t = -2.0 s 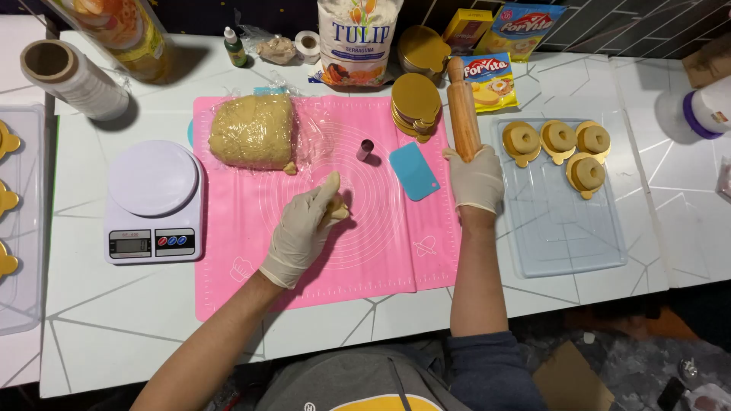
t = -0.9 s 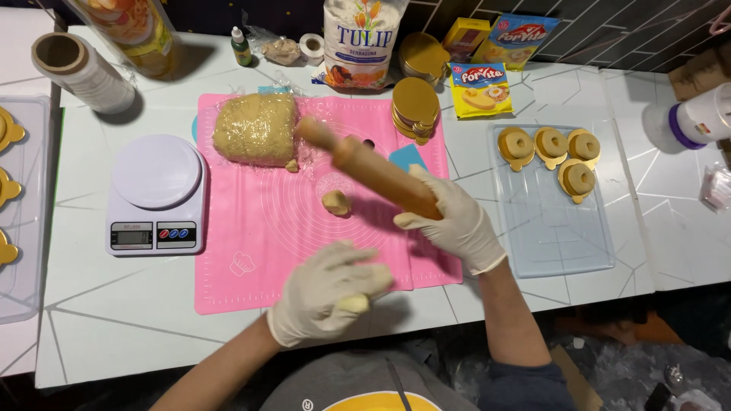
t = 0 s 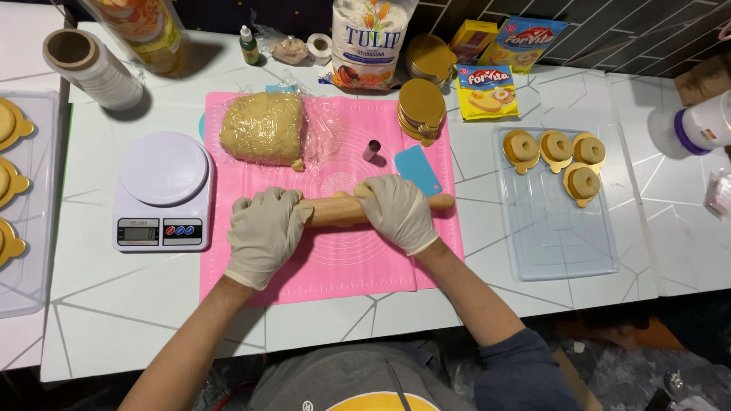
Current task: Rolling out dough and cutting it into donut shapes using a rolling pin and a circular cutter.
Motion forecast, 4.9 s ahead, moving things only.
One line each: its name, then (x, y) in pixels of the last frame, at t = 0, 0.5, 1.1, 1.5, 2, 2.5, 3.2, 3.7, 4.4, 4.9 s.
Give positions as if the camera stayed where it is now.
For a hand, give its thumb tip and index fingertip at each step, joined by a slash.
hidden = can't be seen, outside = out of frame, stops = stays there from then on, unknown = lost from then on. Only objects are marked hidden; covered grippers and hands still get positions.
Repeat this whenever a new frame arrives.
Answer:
wooden rolling pin: (343, 211) (342, 201) (342, 212) (342, 219) (343, 241) (342, 204) (338, 189) (339, 209) (342, 176) (336, 192)
palm-sized piece of dough: (340, 221) (342, 214) (345, 206) (347, 200) (342, 210) (340, 212) (341, 213) (343, 213) (339, 209) (339, 206)
left hand: (308, 210)/(300, 199) (307, 190)/(292, 187) (341, 221)/(345, 200) (344, 201)/(344, 199) (342, 263)/(316, 218) (319, 223)/(305, 192) (307, 182)/(308, 149) (325, 230)/(307, 184) (306, 190)/(301, 144) (318, 216)/(308, 165)
right hand: (353, 194)/(360, 190) (361, 179)/(370, 180) (359, 203)/(364, 194) (354, 220)/(362, 194) (352, 255)/(361, 219) (353, 217)/(356, 182) (352, 185)/(357, 166) (353, 218)/(361, 183) (373, 190)/(395, 151) (380, 212)/(392, 164)

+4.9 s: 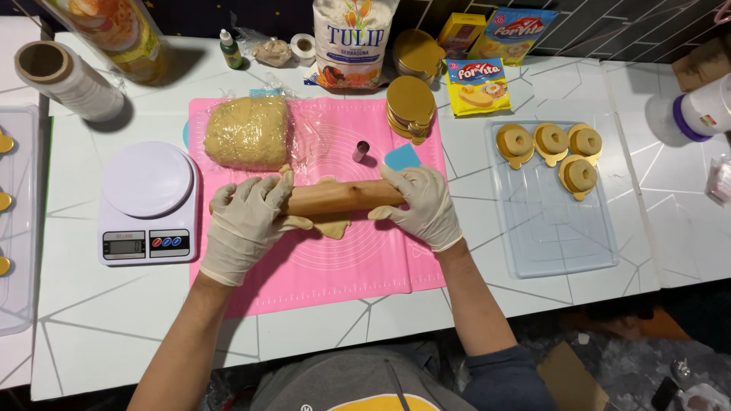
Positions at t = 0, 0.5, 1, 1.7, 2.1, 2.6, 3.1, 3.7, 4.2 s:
wooden rolling pin: (326, 199) (325, 213) (329, 251) (320, 191) (325, 228) (320, 196) (325, 221) (323, 247) (479, 118)
left hand: (308, 223)/(295, 173) (297, 215)/(288, 191) (291, 265)/(299, 255) (288, 163)/(281, 154) (291, 238)/(293, 221) (298, 185)/(288, 151) (304, 239)/(288, 202) (310, 283)/(301, 269) (308, 213)/(306, 196)
right hand: (372, 217)/(383, 168) (374, 215)/(384, 182) (377, 248)/(400, 240) (371, 162)/(389, 152) (377, 236)/(393, 203) (365, 161)/(394, 126) (366, 222)/(388, 181) (335, 264)/(352, 224) (455, 163)/(485, 157)

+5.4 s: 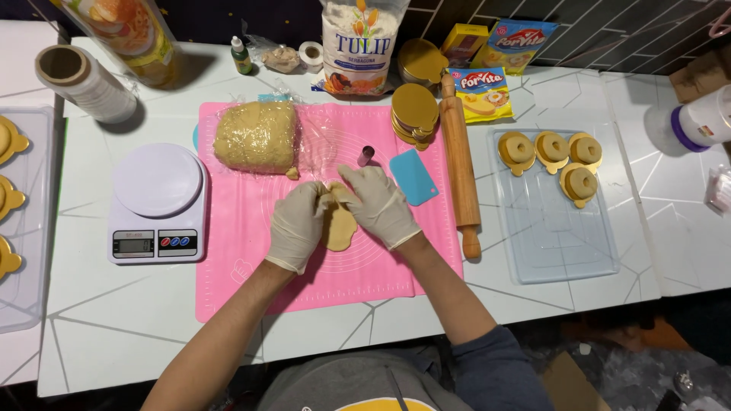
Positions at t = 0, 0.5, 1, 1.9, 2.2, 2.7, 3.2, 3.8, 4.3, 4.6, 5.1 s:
palm-sized piece of dough: (338, 218) (335, 223) (357, 224) (379, 207) stops
tiny dough scrap: (292, 174) (292, 174) (292, 174) (292, 174) (292, 174) hidden hidden hidden (306, 173) (342, 169) (329, 159)
left hand: (330, 198)/(323, 201) (312, 192)/(316, 171) (322, 193)/(322, 168) (299, 175)/(292, 159) (281, 169)/(281, 165) (320, 160)/(309, 164) (289, 167)/(292, 170) (290, 163)/(294, 158) (308, 173)/(306, 170) (351, 167)/(340, 157) (324, 155)/(314, 128)
right hand: (332, 195)/(336, 167) (331, 205)/(336, 195) (362, 200)/(362, 198) (387, 184)/(386, 182) (391, 182)/(389, 180) (386, 183)/(383, 180) stops

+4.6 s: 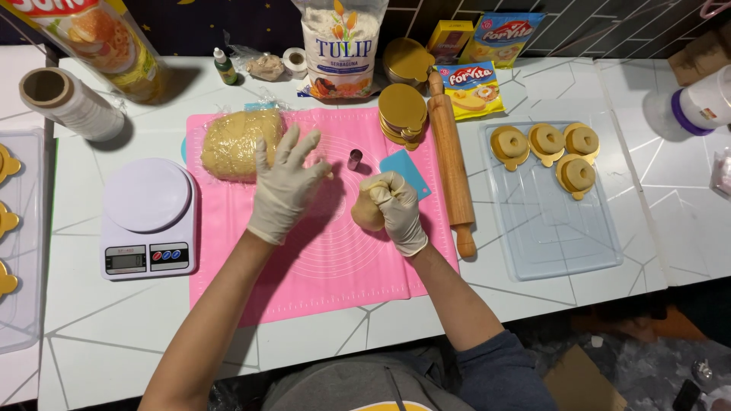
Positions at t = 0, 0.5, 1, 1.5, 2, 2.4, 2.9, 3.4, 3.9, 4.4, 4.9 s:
palm-sized piece of dough: (369, 209) (368, 208) (371, 206) (369, 207) (367, 208) (356, 211) (348, 213) (355, 219) (384, 198) (378, 202) (367, 216)
tiny dough scrap: (329, 174) (315, 165) (301, 156) stops
left hand: (338, 171)/(326, 162) (311, 161)/(300, 134) (323, 170)/(284, 150) (300, 155)/(284, 156) (318, 167)/(307, 141) (327, 193)/(345, 169) (351, 194)/(346, 200) (349, 202)/(350, 200) (271, 163)/(276, 180) (295, 182)/(288, 173) (339, 203)/(331, 165)
right hand: (370, 186)/(369, 186) (369, 186)/(365, 185) (375, 180)/(372, 178) (371, 183)/(367, 181) (371, 182)/(368, 179) (358, 190)/(357, 184) (347, 188)/(346, 181) (346, 189)/(342, 179) (382, 165)/(381, 161) (380, 168)/(376, 166) (356, 189)/(352, 183)

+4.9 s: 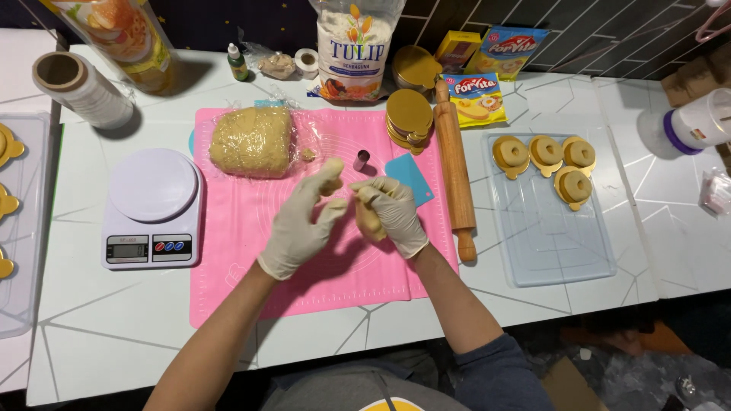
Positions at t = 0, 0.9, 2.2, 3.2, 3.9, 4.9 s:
palm-sized piece of dough: (370, 216) (355, 207) (359, 208) (347, 195) (352, 204) (356, 211)
left hand: (345, 201)/(339, 163) (338, 192)/(338, 197) (351, 196)/(351, 191) (334, 184)/(334, 178) (339, 200)/(341, 197) (338, 192)/(339, 195)
right hand: (360, 189)/(357, 183) (362, 174)/(363, 177) (364, 179)/(366, 179) (356, 175)/(346, 164) (357, 182)/(358, 180) (353, 184)/(354, 185)

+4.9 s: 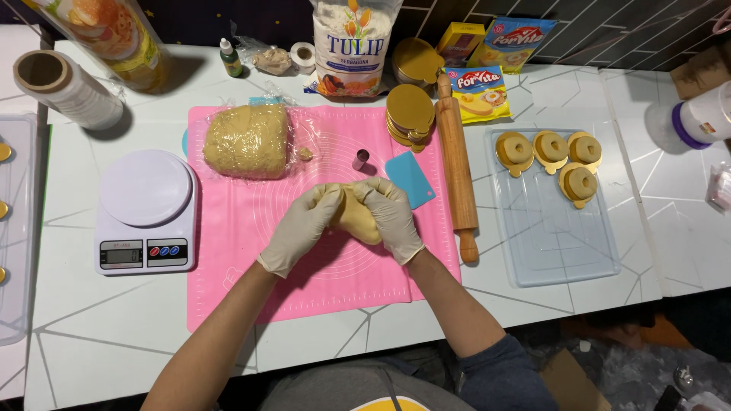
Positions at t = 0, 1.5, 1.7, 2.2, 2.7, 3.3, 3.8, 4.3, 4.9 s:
palm-sized piece of dough: (356, 213) (337, 186) (340, 186) (340, 190) (347, 191) (345, 188) (348, 189) (313, 190) (334, 198)
left hand: (337, 194)/(339, 196) (315, 176)/(324, 172) (330, 197)/(323, 151) (333, 199)/(329, 171) (334, 202)/(337, 171) (331, 199)/(331, 175) (356, 214)/(323, 160) (342, 191)/(335, 175) (329, 217)/(322, 167)
right hand: (353, 185)/(354, 186) (349, 203)/(350, 183) (348, 205)/(353, 184) (356, 201)/(357, 167) (345, 194)/(349, 188) (331, 208)/(327, 195) (341, 203)/(345, 187) (338, 206)/(347, 175) (329, 210)/(338, 179)

